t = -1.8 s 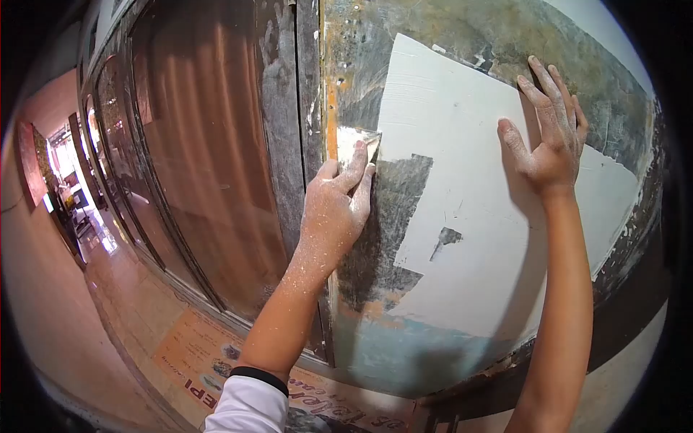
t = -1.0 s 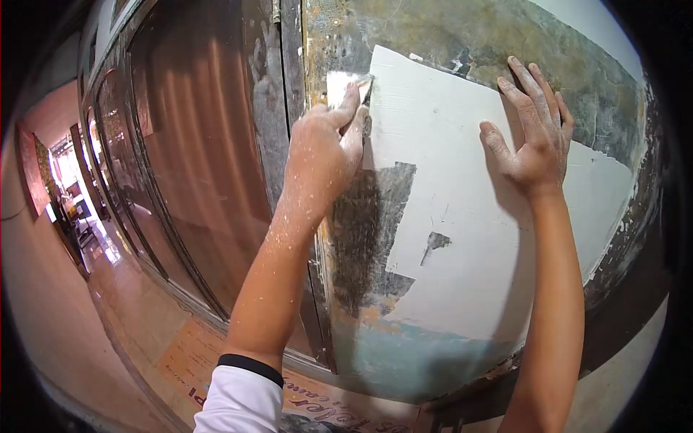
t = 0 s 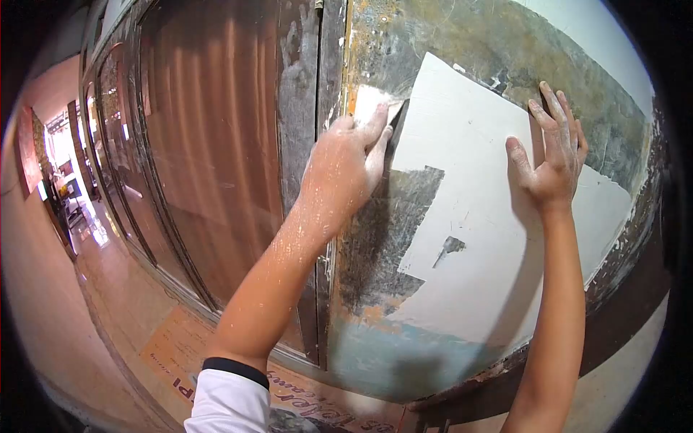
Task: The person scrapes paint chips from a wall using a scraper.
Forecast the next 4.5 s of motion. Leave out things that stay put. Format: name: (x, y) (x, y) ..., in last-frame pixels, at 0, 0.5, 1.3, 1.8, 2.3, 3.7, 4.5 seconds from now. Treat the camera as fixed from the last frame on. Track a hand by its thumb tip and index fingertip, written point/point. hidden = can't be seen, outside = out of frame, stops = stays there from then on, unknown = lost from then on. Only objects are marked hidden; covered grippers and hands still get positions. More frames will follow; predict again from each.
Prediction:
metal paint scraper with wooden handle: (375, 105) (369, 176) (382, 124) (396, 74) (388, 81) (383, 137) (400, 76)
left hand: (383, 136)/(380, 107) (377, 204)/(378, 174) (392, 154)/(388, 125) (410, 101)/(401, 78) (401, 108)/(394, 82) (391, 165)/(389, 137) (412, 105)/(403, 76)

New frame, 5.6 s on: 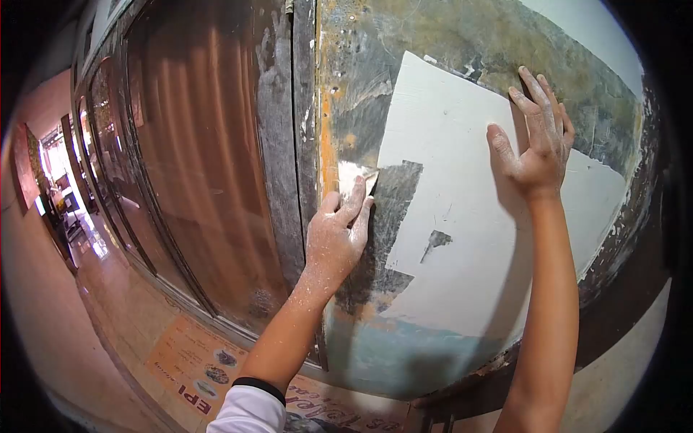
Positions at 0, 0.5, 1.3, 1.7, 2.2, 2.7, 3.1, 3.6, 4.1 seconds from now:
metal paint scraper with wooden handle: (355, 180) (360, 150) (373, 80) (383, 49) (355, 177) (361, 175) (364, 146) (369, 107) (385, 51)
left hand: (365, 204)/(360, 176) (367, 179)/(364, 150) (385, 109)/(376, 82) (395, 76)/(385, 51) (366, 200)/(360, 174) (371, 197)/(365, 170) (374, 173)/(365, 147) (379, 135)/(370, 107) (398, 79)/(384, 54)

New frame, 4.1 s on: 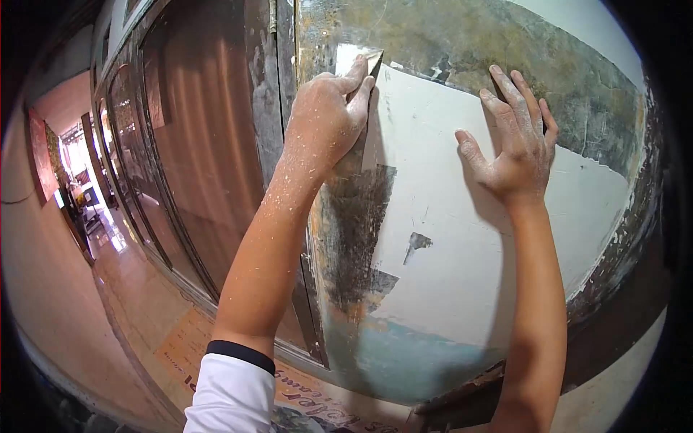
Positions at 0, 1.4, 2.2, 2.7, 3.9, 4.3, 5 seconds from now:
metal paint scraper with wooden handle: (355, 62) (345, 157) (354, 94) (349, 123) (350, 137) (359, 90) (345, 195)
left hand: (368, 88)/(357, 64) (355, 179)/(348, 155) (366, 119)/(358, 94) (359, 150)/(353, 125) (361, 163)/(355, 137) (372, 115)/(363, 91) (356, 217)/(350, 194)

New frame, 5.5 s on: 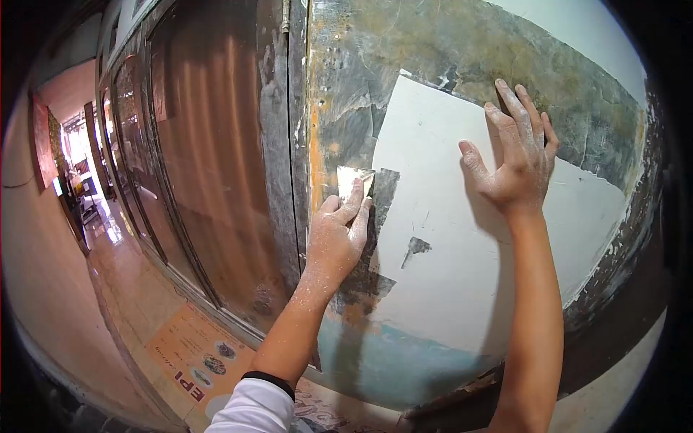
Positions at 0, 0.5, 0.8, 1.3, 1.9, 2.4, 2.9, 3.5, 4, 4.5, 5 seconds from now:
metal paint scraper with wooden handle: (354, 184) (356, 158) (361, 131) (379, 72) (355, 186) (357, 172) (359, 153) (368, 113) (381, 79) (358, 154) (408, 187)
left hand: (365, 205)/(357, 181) (366, 182)/(359, 159) (371, 155)/(364, 131) (390, 97)/(383, 74) (363, 209)/(359, 185) (367, 195)/(361, 170) (368, 178)/(363, 151) (377, 140)/(369, 114) (391, 106)/(381, 80) (374, 179)/(357, 146) (404, 190)/(428, 186)
right hand: (468, 142)/(486, 112) (469, 145)/(485, 113) (466, 143)/(487, 114) (466, 145)/(487, 115) (468, 145)/(487, 115) (467, 144)/(487, 116) (466, 144)/(486, 117) (465, 143)/(487, 118) (466, 144)/(487, 118) (471, 144)/(487, 120) (410, 230)/(435, 205)

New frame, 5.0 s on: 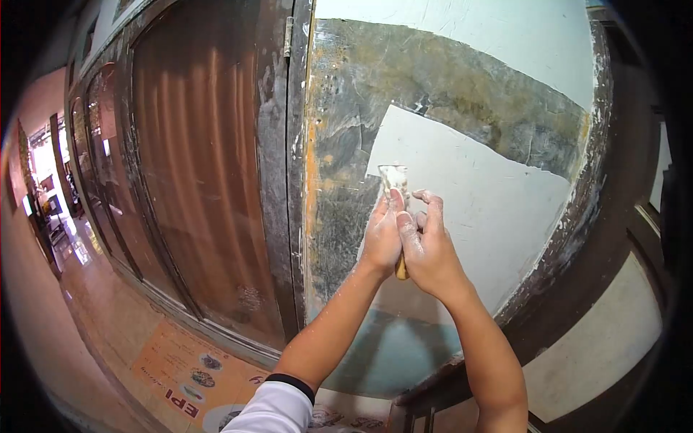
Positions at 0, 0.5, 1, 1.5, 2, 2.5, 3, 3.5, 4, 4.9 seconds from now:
metal paint scraper with wooden handle: (394, 188) (401, 202) (462, 177) (478, 156) (476, 154) (476, 154) (474, 147) (476, 148) (475, 152) (471, 142)
left hand: (391, 190)/(407, 186) (365, 191)/(352, 131) (362, 212)/(370, 126) (354, 216)/(368, 126) stops
right hand: (400, 219)/(415, 201) (411, 223)/(417, 182) (457, 194)/(465, 165) (472, 174)/(476, 151) (469, 173)/(473, 149) (468, 171)/(472, 151) (467, 165)/(471, 141) (472, 169)/(472, 144) (472, 174)/(470, 145) (468, 167)/(467, 140)

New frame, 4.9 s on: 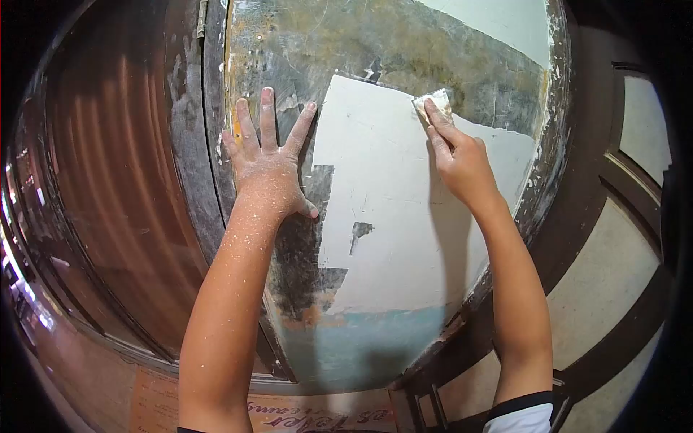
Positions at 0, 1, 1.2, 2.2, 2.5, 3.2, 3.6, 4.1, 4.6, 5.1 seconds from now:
metal paint scraper with wooden handle: (433, 108) (436, 113) (435, 111) (435, 116) (433, 116) (431, 111) (432, 116) (432, 118) (419, 101) (425, 108)
right hand: (433, 138)/(427, 107) (438, 141)/(428, 110) (437, 140)/(428, 110) (433, 143)/(424, 110) (429, 143)/(422, 111) (430, 138)/(421, 107) (433, 146)/(423, 114) (430, 143)/(420, 113) (419, 131)/(410, 99) (428, 138)/(416, 107)

